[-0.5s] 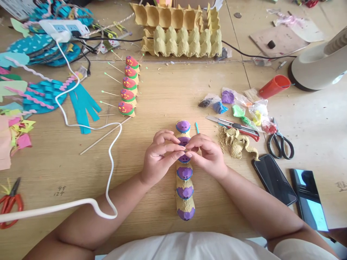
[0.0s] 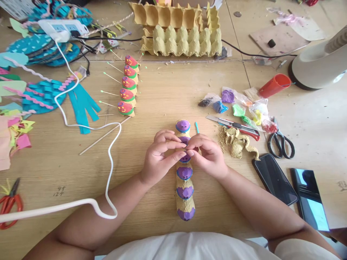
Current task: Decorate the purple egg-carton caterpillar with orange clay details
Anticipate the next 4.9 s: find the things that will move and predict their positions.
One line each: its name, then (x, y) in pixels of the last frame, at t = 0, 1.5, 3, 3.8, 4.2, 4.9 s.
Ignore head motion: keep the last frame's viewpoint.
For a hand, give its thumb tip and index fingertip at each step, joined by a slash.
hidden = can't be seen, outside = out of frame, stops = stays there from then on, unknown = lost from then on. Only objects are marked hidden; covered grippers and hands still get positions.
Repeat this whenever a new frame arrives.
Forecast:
left hand: (184, 152)/(186, 147) (164, 146)/(166, 146) (191, 148)/(191, 148) (191, 147)/(192, 146) (189, 148)/(188, 148) (189, 146)/(189, 144)
right hand: (187, 151)/(188, 153) (197, 136)/(190, 137) (189, 152)/(184, 143) (194, 147)/(188, 143) (192, 148)/(186, 144) (192, 146)/(192, 149)

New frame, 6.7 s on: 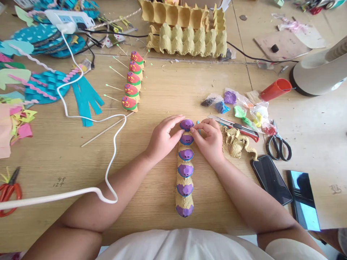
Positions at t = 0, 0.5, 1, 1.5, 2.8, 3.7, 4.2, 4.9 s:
right hand: (192, 128)/(191, 130) (191, 128)/(190, 130) (191, 128)/(190, 130) (191, 127)/(190, 129) (189, 129)/(189, 130) (190, 128)/(190, 130) (196, 127)/(194, 127) (191, 130)/(189, 120)

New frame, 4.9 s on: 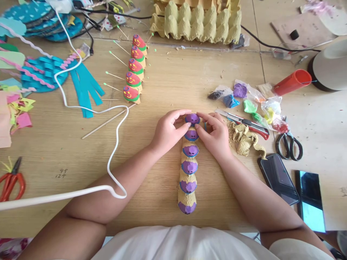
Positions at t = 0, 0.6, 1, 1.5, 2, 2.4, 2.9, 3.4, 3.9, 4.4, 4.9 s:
left hand: (189, 124)/(192, 112) (189, 124)/(192, 113) (188, 123)/(191, 112) (181, 118)/(184, 116) (180, 121)/(181, 122) (176, 118)/(177, 115) (172, 117)/(175, 111) stops
right hand: (197, 125)/(195, 114) (199, 123)/(195, 114) (200, 122)/(195, 114) (210, 124)/(202, 120) (206, 129)/(200, 126) (207, 128)/(202, 124) (208, 128)/(201, 123) (212, 124)/(209, 125) (260, 118)/(260, 117) (274, 117)/(267, 121) (262, 117)/(256, 122)

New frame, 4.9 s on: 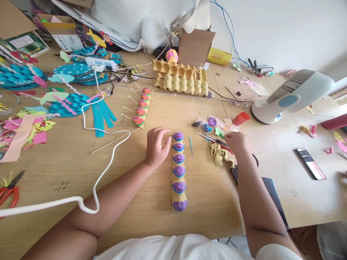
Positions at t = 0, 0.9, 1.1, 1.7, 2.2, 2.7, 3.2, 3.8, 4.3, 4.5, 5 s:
purple egg-carton caterpillar: (178, 170) (178, 170) (178, 170) (178, 171) (178, 171) (173, 159) (175, 154) (174, 148) stops
clear bag of orange clay: (226, 125) (222, 124) (229, 121) (203, 145) (194, 149) (190, 139) (189, 139) (187, 135) (186, 136) (188, 142) (178, 146)
left hand: (169, 137)/(170, 132) (169, 137)/(170, 131) (169, 136)/(170, 131) (172, 139)/(174, 135) (166, 158)/(166, 146) (166, 140)/(168, 132) (171, 140)/(170, 133) (169, 140)/(170, 131) (170, 142)/(172, 133) (173, 143)/(174, 136) (182, 153)/(178, 136)
right hand: (227, 138)/(225, 142) (222, 124)/(222, 124) (230, 117)/(229, 119) (205, 146)/(204, 142) (197, 150)/(195, 144) (192, 139)/(192, 135) (193, 139)/(194, 141) (191, 136)/(190, 137) (190, 136)/(190, 138) (191, 139)/(191, 141) (179, 151)/(179, 154)

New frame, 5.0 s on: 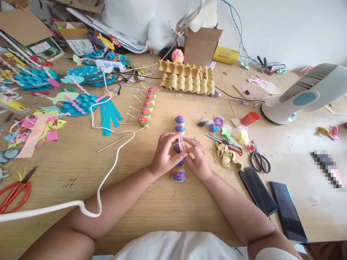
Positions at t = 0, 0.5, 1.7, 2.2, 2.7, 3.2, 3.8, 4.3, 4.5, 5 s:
left hand: (187, 153)/(183, 135) (179, 146)/(181, 148) (184, 151)/(183, 152) (183, 151)/(183, 152) (182, 150)/(181, 152) (180, 148)/(179, 149) (179, 146)/(185, 145) (180, 145)/(182, 144) (179, 144)/(180, 148) (177, 142)/(181, 147)
right hand: (184, 152)/(184, 154) (185, 153)/(185, 157) (185, 158)/(193, 149) (187, 152)/(188, 154) (188, 153)/(189, 159) (188, 154)/(188, 158) (191, 150)/(195, 139) (192, 145)/(192, 146) (191, 146)/(192, 149) (187, 149)/(185, 144)

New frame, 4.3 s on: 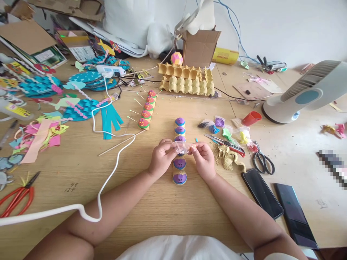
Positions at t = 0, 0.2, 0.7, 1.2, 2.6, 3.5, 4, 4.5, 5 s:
clear bag of orange clay: (184, 148) (185, 150) (183, 149) (185, 152) (185, 152) (188, 147) (187, 151) (189, 148) (195, 148)
left hand: (180, 147)/(182, 146) (179, 147)/(181, 150) (177, 144)/(182, 149) (186, 152)/(187, 150) (180, 149)/(182, 148) (177, 145)/(183, 148) (181, 150)/(183, 148) (184, 151)/(186, 148) (185, 152)/(185, 153)
right hand: (192, 147)/(193, 148) (191, 148)/(193, 152) (187, 151)/(185, 146) (188, 152)/(193, 156) (191, 151)/(191, 151) (195, 147)/(195, 144) (191, 150)/(193, 147) (190, 148)/(193, 142) (193, 146)/(193, 148)

